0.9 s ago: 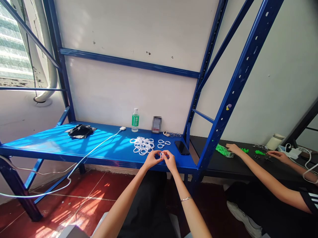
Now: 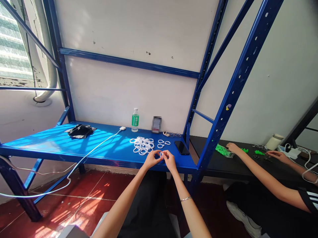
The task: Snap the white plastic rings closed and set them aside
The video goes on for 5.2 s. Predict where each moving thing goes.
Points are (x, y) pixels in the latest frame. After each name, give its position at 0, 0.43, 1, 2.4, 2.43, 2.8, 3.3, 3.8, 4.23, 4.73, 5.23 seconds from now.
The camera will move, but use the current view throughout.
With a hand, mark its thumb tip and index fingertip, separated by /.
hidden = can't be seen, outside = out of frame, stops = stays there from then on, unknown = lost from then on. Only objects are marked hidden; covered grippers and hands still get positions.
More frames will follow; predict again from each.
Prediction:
white plastic snap ring: (160, 155) (160, 155) (159, 156) (167, 156) (167, 157) (166, 159) (165, 157) (166, 159) (166, 159) (166, 159) (161, 158)
left hand: (164, 157)/(163, 152) (164, 156)/(162, 153) (164, 157)/(160, 155) (163, 152)/(162, 163) (163, 152)/(162, 162) (162, 153)/(163, 164) (169, 159)/(167, 157) (170, 162)/(169, 153) (169, 160)/(169, 155) (169, 161)/(170, 154) (164, 160)/(165, 154)
right hand: (163, 153)/(161, 153) (163, 153)/(161, 154) (163, 154)/(161, 154) (172, 151)/(170, 151) (171, 151)/(169, 150) (172, 153)/(168, 154) (172, 152)/(170, 154) (171, 151)/(167, 153) (170, 154)/(166, 152) (170, 153)/(165, 150) (165, 154)/(162, 153)

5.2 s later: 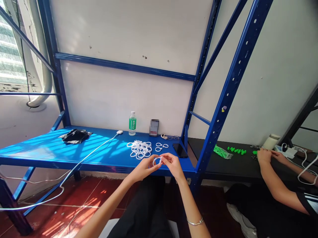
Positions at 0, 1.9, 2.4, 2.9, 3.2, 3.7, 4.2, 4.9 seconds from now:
white plastic snap ring: (158, 162) (158, 153) (158, 153) (157, 155) (155, 156) (153, 158) stops
right hand: (161, 158)/(159, 157) (162, 151)/(162, 153) (162, 152)/(162, 153) (161, 153)/(160, 154) (159, 154)/(158, 155) stops

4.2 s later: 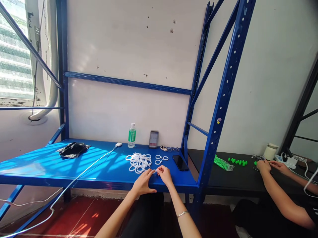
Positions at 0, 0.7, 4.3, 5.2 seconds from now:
left hand: (156, 189)/(156, 171) (153, 168)/(153, 173) (149, 177)/(150, 169) (162, 173)/(160, 168)
right hand: (156, 169)/(156, 171) (157, 168)/(156, 169) (155, 184)/(153, 188) (164, 167)/(161, 166)

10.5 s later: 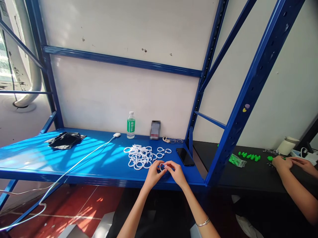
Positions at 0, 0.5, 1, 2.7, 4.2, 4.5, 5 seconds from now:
left hand: (166, 168)/(166, 164) (167, 168)/(167, 164) (166, 167)/(166, 166) (164, 166)/(162, 169) stops

